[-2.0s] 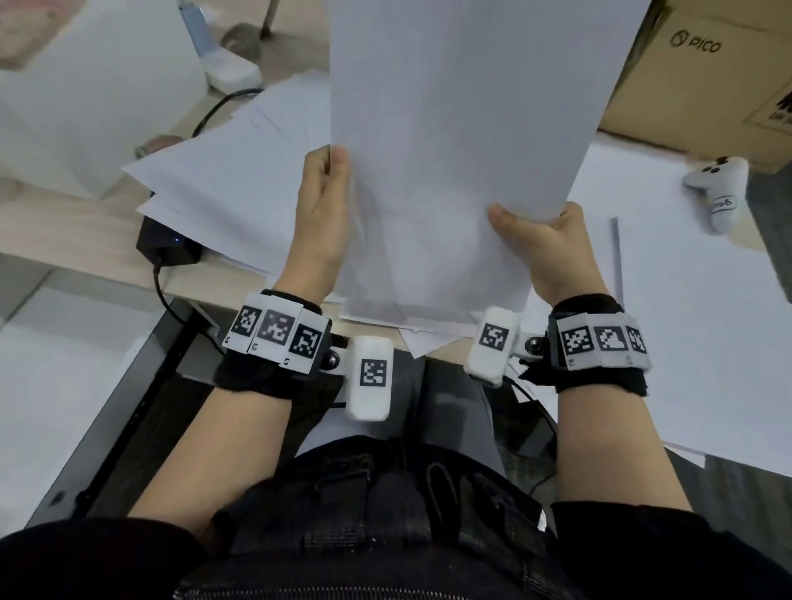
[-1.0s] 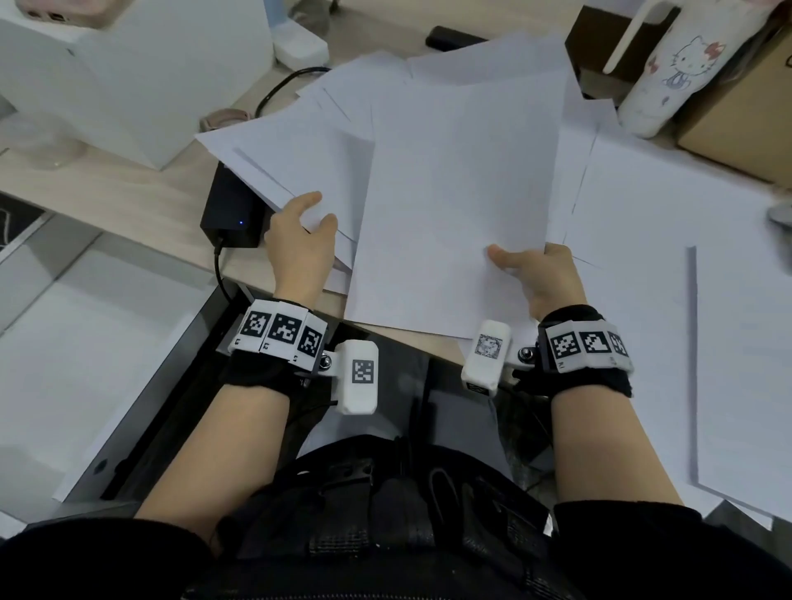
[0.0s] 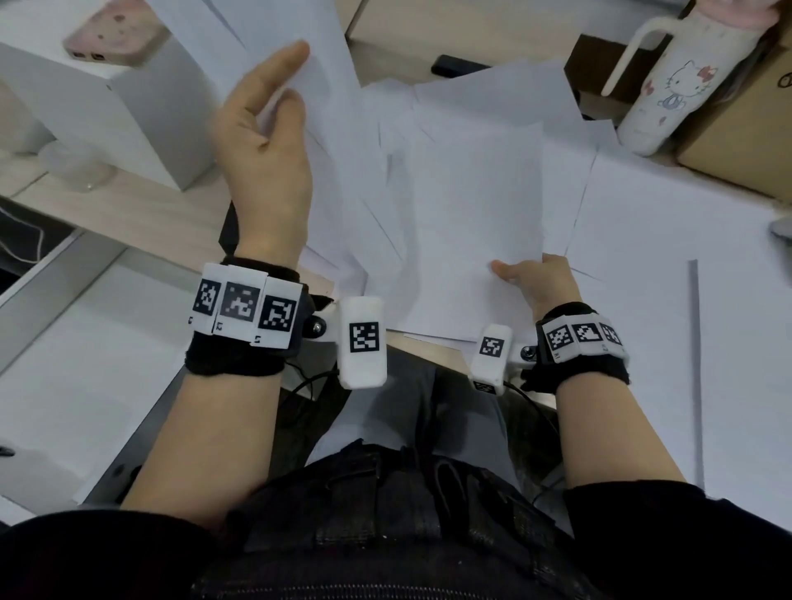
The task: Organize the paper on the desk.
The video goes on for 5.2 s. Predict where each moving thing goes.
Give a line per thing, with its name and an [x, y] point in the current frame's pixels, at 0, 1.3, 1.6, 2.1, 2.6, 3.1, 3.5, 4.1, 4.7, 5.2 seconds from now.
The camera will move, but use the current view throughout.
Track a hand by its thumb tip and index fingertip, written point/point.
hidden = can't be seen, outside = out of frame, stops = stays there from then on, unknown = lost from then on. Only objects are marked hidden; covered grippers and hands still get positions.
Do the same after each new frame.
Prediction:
stack of white paper: [460, 233] [468, 270] [455, 250] [472, 229] [530, 141] [598, 161] [591, 166] [546, 171] [460, 222] [460, 222]
few white paper sheets: [309, 105] [411, 243] hidden hidden hidden hidden hidden hidden hidden hidden
few white paper sheets: hidden [301, 185] [301, 185] [301, 185] [301, 185] [301, 185] [301, 185] [301, 185] [320, 172] [271, 151]
left hand: [291, 105]/[299, 57] [337, 251]/[371, 228] [377, 237]/[391, 194] [405, 225]/[376, 221] [429, 126]/[425, 106] [488, 133]/[486, 126] [484, 145]/[480, 137] [402, 183]/[415, 182] [342, 226]/[332, 203] [276, 195]/[277, 149]
right hand: [489, 264]/[500, 260] [545, 246]/[542, 270] [516, 283]/[516, 273] [538, 283]/[538, 246] [588, 228]/[598, 202] [604, 247]/[616, 226] [595, 252]/[614, 226] [558, 258]/[567, 244] [489, 263]/[506, 259] [493, 259]/[514, 254]

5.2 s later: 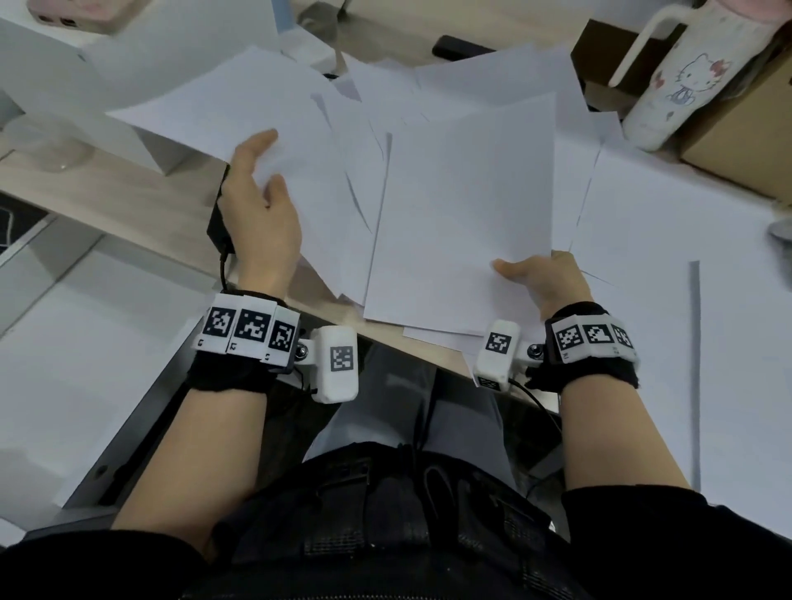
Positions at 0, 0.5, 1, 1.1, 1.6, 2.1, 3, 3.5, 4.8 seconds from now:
stack of white paper: [463, 216] [466, 252] [465, 258] [472, 256] [529, 177] [617, 166] [600, 163] [538, 159] [519, 180]
few white paper sheets: [266, 136] [404, 102] hidden hidden hidden hidden hidden hidden hidden
few white paper sheets: hidden hidden hidden hidden hidden hidden [404, 181] [404, 181] [406, 78]
left hand: [271, 185]/[272, 133] [335, 123]/[295, 29] [385, 241]/[362, 199] [392, 251]/[390, 221] [435, 194]/[428, 176] [515, 204]/[501, 169] [464, 187]/[474, 206] [424, 177]/[413, 174] [386, 136]/[384, 133]
right hand: [496, 257]/[518, 252] [501, 272]/[511, 260] [538, 272]/[527, 277] [532, 271]/[523, 273] [583, 260]/[593, 229] [614, 261]/[632, 238] [584, 265]/[595, 254] [557, 209]/[572, 210] [545, 219]/[555, 219]

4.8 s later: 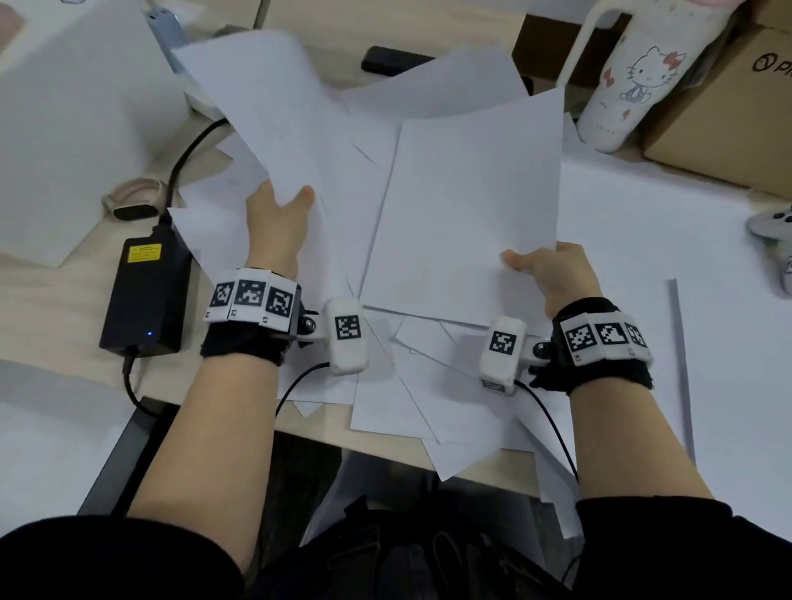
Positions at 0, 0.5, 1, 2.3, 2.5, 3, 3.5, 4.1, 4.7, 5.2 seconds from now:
stack of white paper: [468, 213] [458, 232] [458, 247] [494, 193] [507, 217] [534, 226] [467, 295] [430, 324] [405, 318] [411, 226]
few white paper sheets: [297, 142] [321, 169] [208, 165] hidden hidden hidden [303, 347] [284, 336] [255, 312] hidden
left hand: [307, 186]/[306, 182] [339, 226]/[317, 204] [267, 143]/[244, 136] outside outside/[337, 24] [426, 181]/[417, 197] [399, 288]/[394, 264] [293, 292]/[302, 294] [305, 282]/[309, 285] [327, 262]/[323, 216]
right hand: [501, 255]/[513, 251] [495, 271]/[508, 265] [501, 292]/[513, 287] [549, 265]/[543, 250] [572, 262]/[564, 268] [592, 244]/[574, 239] [542, 278]/[545, 273] [508, 303]/[502, 297] [478, 292]/[478, 289] [486, 257]/[522, 230]

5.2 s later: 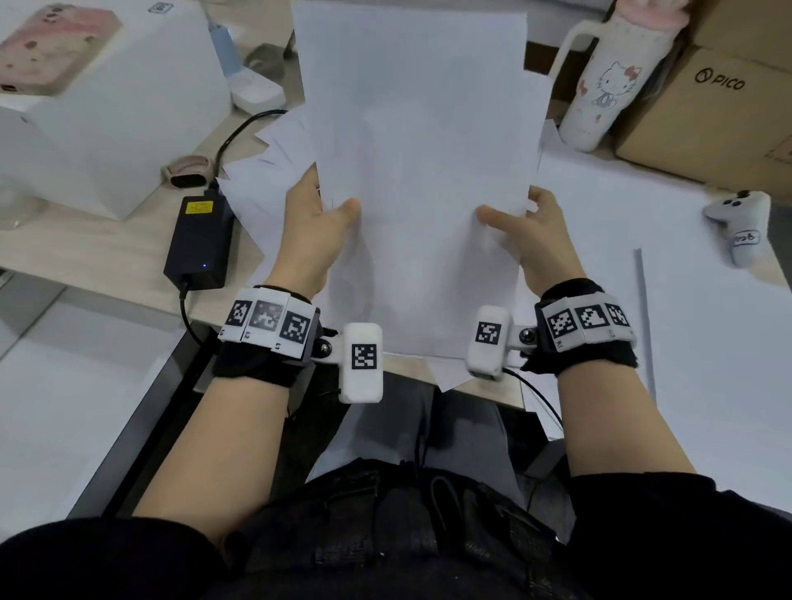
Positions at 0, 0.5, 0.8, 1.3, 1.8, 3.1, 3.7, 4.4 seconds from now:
stack of white paper: [421, 179] [487, 130] [495, 151] [495, 166] [499, 250] [490, 215] [581, 161] [572, 164]
left hand: [354, 204]/[354, 163] [399, 145]/[381, 130] [386, 147]/[385, 147] [394, 220]/[400, 229] [428, 257]/[423, 247] [416, 239]/[390, 241] [479, 156]/[455, 146] [530, 58]/[466, 45]
right hand: [479, 208]/[509, 192] [533, 200]/[539, 184] [527, 228]/[530, 212] [537, 264]/[533, 251] [563, 295]/[575, 282] [543, 279]/[543, 239] [604, 232]/[602, 211] [604, 207]/[614, 183]

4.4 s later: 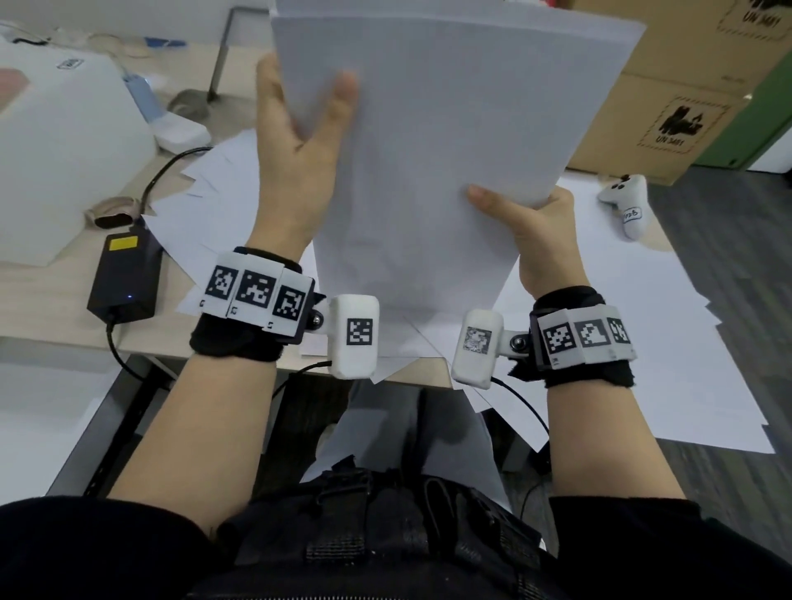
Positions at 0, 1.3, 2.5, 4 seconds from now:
stack of white paper: [433, 161] [440, 148] [442, 192] [637, 323]
left hand: [363, 76]/[322, 71] [352, 129]/[338, 116] [386, 256]/[379, 237] [582, 329]/[587, 324]
right hand: [471, 194]/[480, 175] [470, 198]/[480, 176] [454, 276]/[463, 250] [739, 399]/[731, 372]

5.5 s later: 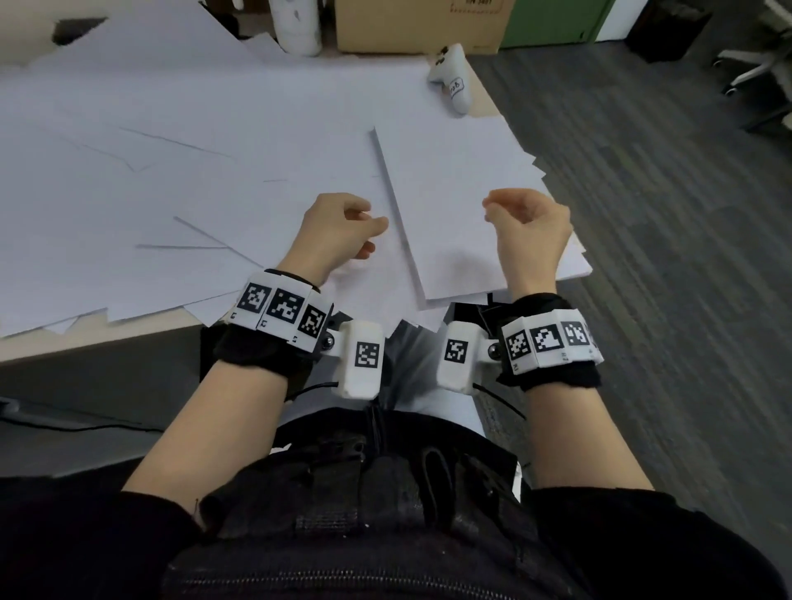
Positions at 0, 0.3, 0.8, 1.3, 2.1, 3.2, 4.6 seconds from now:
bunch of loose white sheets: [186, 254] [186, 254] [186, 254] [182, 233] [131, 214] [56, 270] outside
left hand: [384, 216]/[371, 204] [290, 216]/[279, 208] [133, 239]/[90, 236] [130, 221]/[99, 208] [107, 232]/[93, 224] [22, 310]/[4, 279] outside
right hand: [492, 210]/[484, 197] [354, 221]/[347, 213] [221, 234]/[233, 191] [239, 231]/[245, 197] [174, 184]/[183, 201] [126, 261]/[143, 234] outside/[50, 298]

